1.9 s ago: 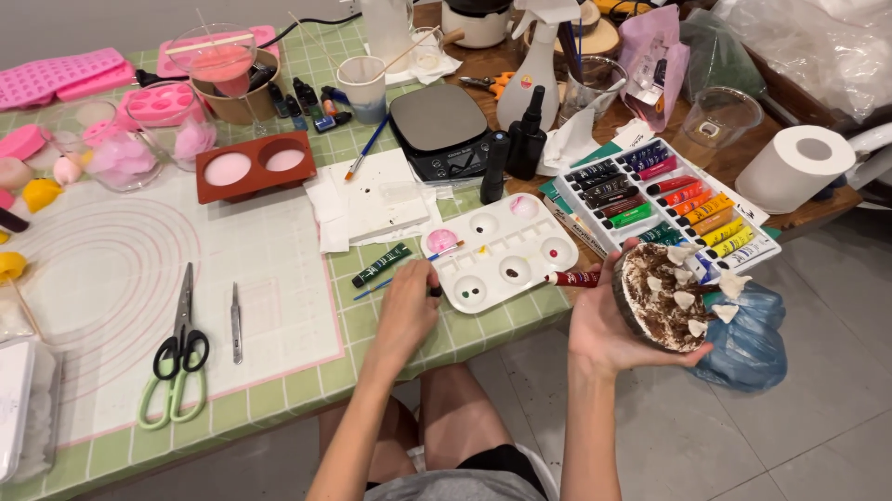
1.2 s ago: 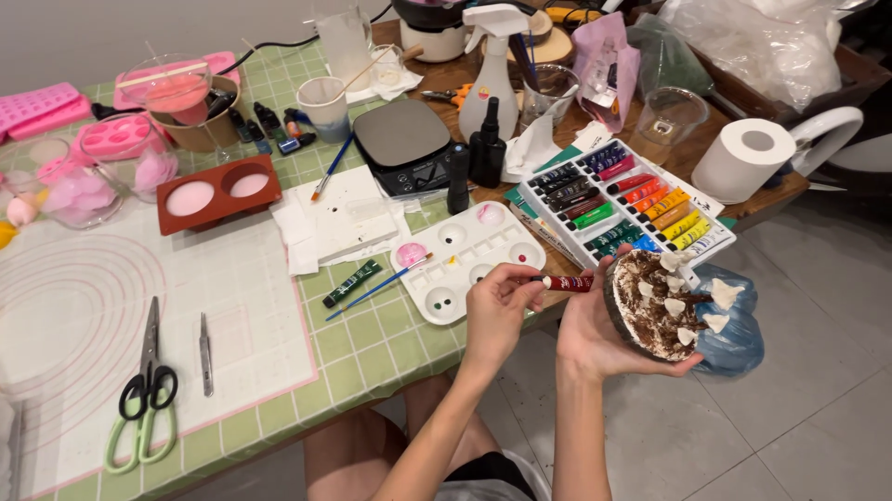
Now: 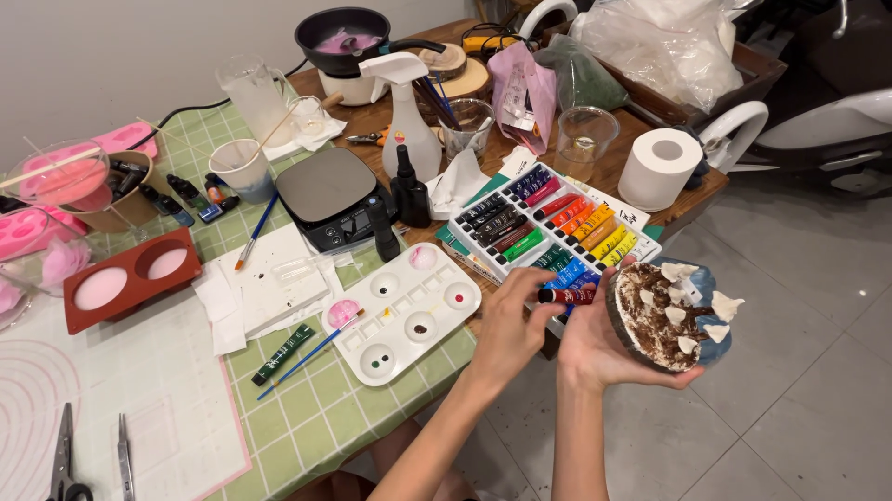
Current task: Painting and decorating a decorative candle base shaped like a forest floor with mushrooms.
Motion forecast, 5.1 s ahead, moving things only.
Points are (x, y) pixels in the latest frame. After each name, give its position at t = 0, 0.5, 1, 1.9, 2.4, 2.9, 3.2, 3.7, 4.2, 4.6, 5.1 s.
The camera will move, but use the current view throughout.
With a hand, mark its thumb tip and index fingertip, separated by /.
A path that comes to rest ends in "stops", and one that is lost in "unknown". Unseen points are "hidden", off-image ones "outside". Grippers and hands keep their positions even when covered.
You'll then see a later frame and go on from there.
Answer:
round forest-floor candle base with mushrooms: (658, 317) (655, 306) (658, 296) (522, 354) (497, 370) (500, 375) (500, 371) stops
dark red paint tube: (571, 296) (573, 287) (577, 282) (562, 205) stops
small black paint tube cap: (545, 295) hidden hidden (542, 215) stops
thin blue paintbrush: (311, 354) (311, 354) (311, 354) (338, 340) (328, 304) (354, 278) (413, 270) (430, 273) (430, 277) (410, 274) (360, 322)
left hand: (559, 304)/(552, 276) (555, 285)/(548, 270) (551, 278)/(552, 271) (315, 356)/(314, 341) (318, 348)/(328, 329) (348, 267)/(364, 271) (396, 252)/(415, 266) (426, 260)/(435, 272) (429, 262)/(437, 272) (400, 260)/(416, 267) (322, 316)/(350, 316)
right hand: (704, 374)/(686, 281) (700, 362)/(682, 269) (706, 354)/(691, 265) (579, 362)/(508, 314) (551, 374)/(484, 329) (549, 375)/(484, 333) (548, 372)/(486, 331) (550, 372)/(484, 328) (548, 371)/(483, 327) (550, 370)/(482, 327) (554, 368)/(490, 322)

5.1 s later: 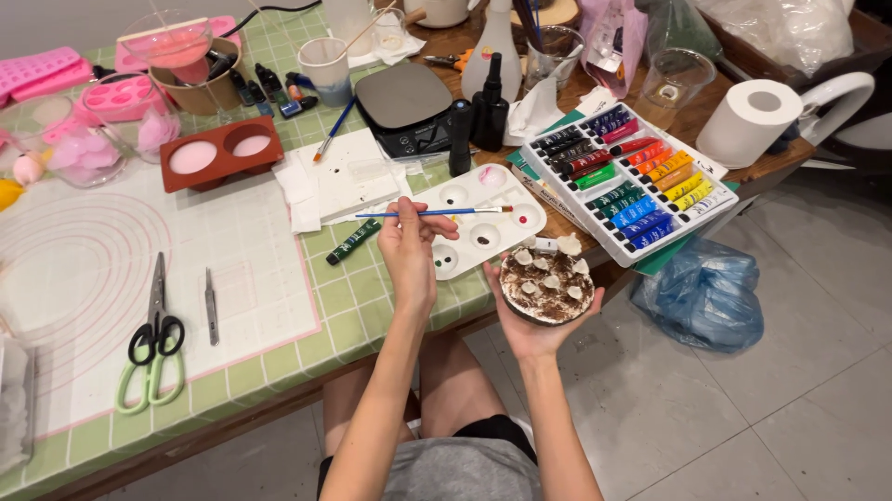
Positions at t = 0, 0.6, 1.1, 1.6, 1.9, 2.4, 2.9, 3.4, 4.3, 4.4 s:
thin blue paintbrush: (433, 213) (396, 211) (277, 219) (467, 230) (480, 230) (440, 260) (444, 277) stops
left hand: (399, 201)/(422, 209) (372, 200)/(392, 210) (240, 215)/(266, 220) (449, 218)/(467, 230) (461, 215)/(478, 229) (418, 250)/(440, 259) (418, 268)/(439, 277) (415, 263)/(436, 272) stops

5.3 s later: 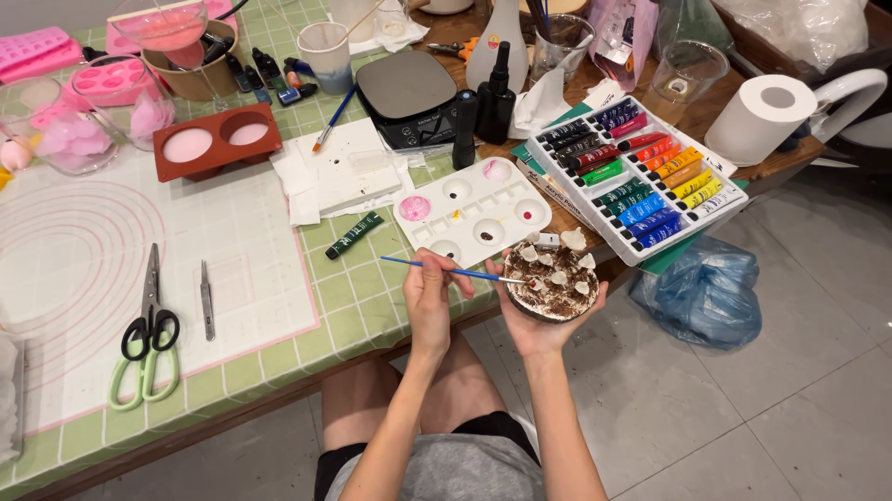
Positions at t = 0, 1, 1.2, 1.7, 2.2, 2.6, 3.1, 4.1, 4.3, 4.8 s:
round forest-floor candle base with mushrooms: (551, 278) (567, 280) (567, 279) (569, 280) (566, 281) (565, 280) (564, 280) (591, 275) (596, 274) (585, 275)
thin blue paintbrush: (453, 270) (435, 257) (436, 257) (430, 227) (469, 188) (488, 193) (510, 219) (471, 286) (458, 284) (439, 222)
left hand: (426, 258)/(447, 269) (392, 244)/(418, 254) (394, 245)/(420, 255) (389, 223)/(413, 229) (462, 170)/(471, 184) (478, 181)/(484, 188) (512, 241)/(508, 238) (478, 274)/(486, 280) (466, 277)/(477, 280) (448, 214)/(451, 222)
right hand: (611, 284)/(549, 236) (590, 269)/(544, 237) (597, 271)/(546, 237) (617, 286)/(549, 243) (615, 286)/(548, 245) (616, 286)/(548, 243) (615, 286)/(552, 244) (622, 256)/(548, 232) (665, 273)/(590, 231) (642, 285)/(584, 237)

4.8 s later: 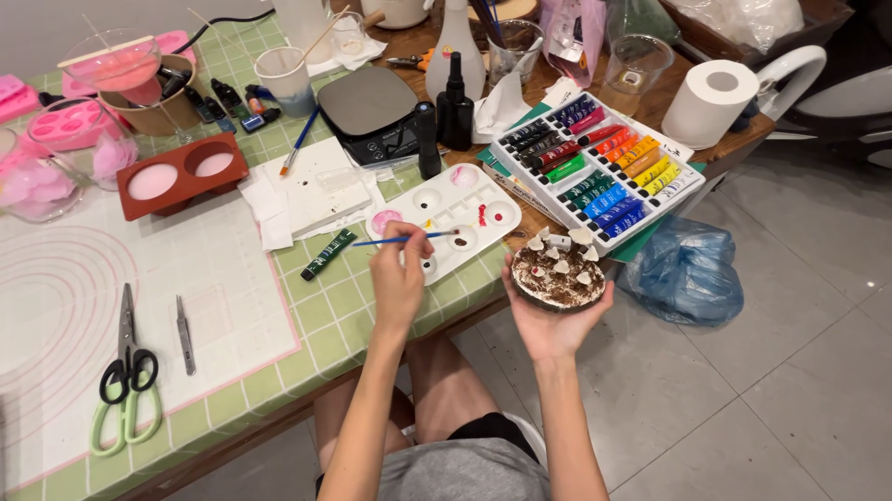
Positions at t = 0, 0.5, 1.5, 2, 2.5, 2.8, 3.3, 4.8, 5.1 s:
round forest-floor candle base with mushrooms: (557, 274) (551, 270) (550, 271) (550, 270) (550, 272) (550, 273) (550, 273) (578, 280) (577, 282)
thin blue paintbrush: (407, 238) (423, 237) (453, 205) (452, 192) (451, 190) (452, 200) (455, 206) (462, 311) (469, 317)
left hand: (415, 229)/(419, 236) (432, 231)/(430, 238) (464, 201)/(462, 204) (462, 185)/(460, 190) (462, 186)/(460, 192) (459, 196)/(460, 201) (466, 204)/(463, 207) (490, 303)/(489, 298) (512, 306)/(501, 306)
right hand: (613, 279)/(552, 237) (609, 273)/(556, 228) (607, 276)/(553, 235) (607, 277)/(550, 235) (608, 278)/(550, 235) (607, 278)/(551, 237) (607, 278)/(552, 236) (643, 276)/(541, 241) (646, 278)/(552, 236)

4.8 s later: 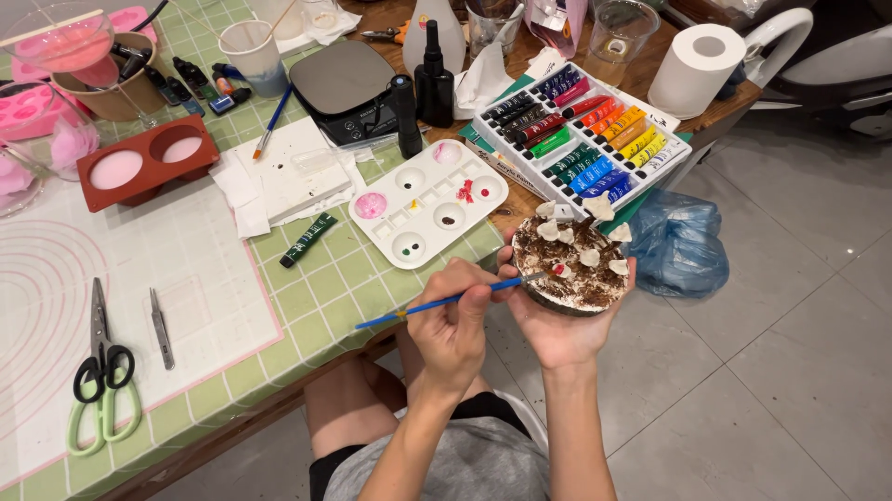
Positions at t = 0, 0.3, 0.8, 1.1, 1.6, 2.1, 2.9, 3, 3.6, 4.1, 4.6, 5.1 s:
round forest-floor candle base with mushrooms: (571, 262) (570, 263) (584, 267) (600, 272) (605, 281) (604, 288) (608, 294) (611, 294) (608, 282) (596, 273) (585, 275) (590, 282)
thin blue paintbrush: (454, 298) (462, 303) (473, 315) (481, 323) (475, 322) (488, 329) (496, 343) (499, 339) (479, 328) (459, 321) (454, 288) (451, 272)
left hand: (483, 288)/(482, 283) (506, 291)/(495, 291) (524, 303)/(505, 295) (527, 313)/(508, 304) (517, 307)/(506, 304) (529, 314)/(512, 306) (555, 332)/(525, 321) (551, 333)/(523, 318) (521, 330)/(503, 308) (499, 324)/(490, 302) (457, 287)/(471, 281) (438, 262)/(459, 268)
right hand: (636, 255)/(533, 222) (639, 257)/(544, 217) (661, 281)/(575, 217) (681, 302)/(616, 221) (683, 328)/(640, 234) (671, 340)/(635, 243) (662, 354)/(648, 268) (669, 351)/(648, 259) (684, 331)/(634, 232) (671, 290)/(582, 218) (656, 274)/(561, 216) (676, 282)/(563, 211)

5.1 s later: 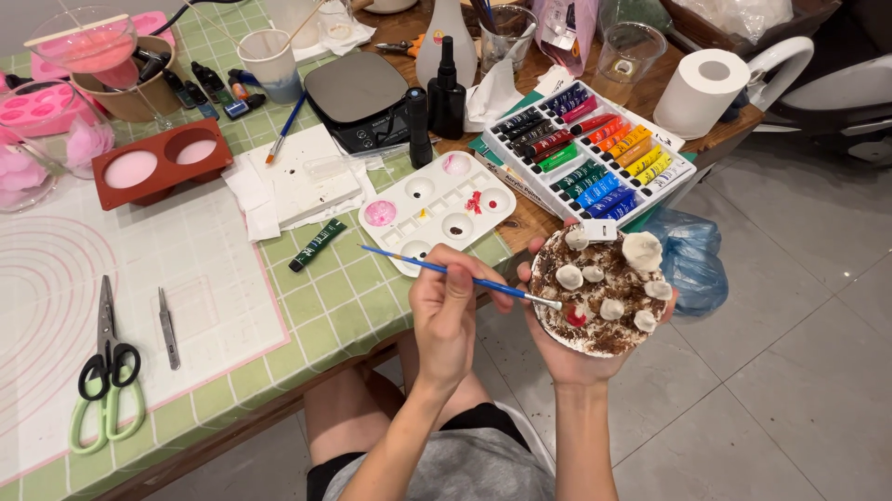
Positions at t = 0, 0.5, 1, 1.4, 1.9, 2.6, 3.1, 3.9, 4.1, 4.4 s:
round forest-floor candle base with mushrooms: (598, 291) (595, 290) (589, 291) (587, 290) (577, 286) (578, 278) (584, 276) (574, 280) stops
thin blue paintbrush: (464, 277) (452, 315) (460, 297) (454, 290) (461, 281) (508, 370) (533, 394) (472, 295) (464, 290) (463, 289)
left hand: (452, 267)/(471, 273) (489, 305)/(491, 304) (494, 295)/(494, 303) (489, 289)/(491, 301) (491, 279)/(493, 285) (539, 359)/(520, 350) (552, 373)/(534, 371) (484, 290)/(498, 296) (471, 284)/(486, 289) (468, 284)/(485, 289)
right hand: (681, 292)/(573, 221) (686, 292)/(579, 221) (679, 295)/(582, 228) (678, 293)/(574, 226) (664, 288)/(576, 227) (660, 278)/(575, 223) (665, 279)/(574, 224) (611, 269)/(550, 239) (616, 269)/(550, 238) (621, 267)/(555, 238)

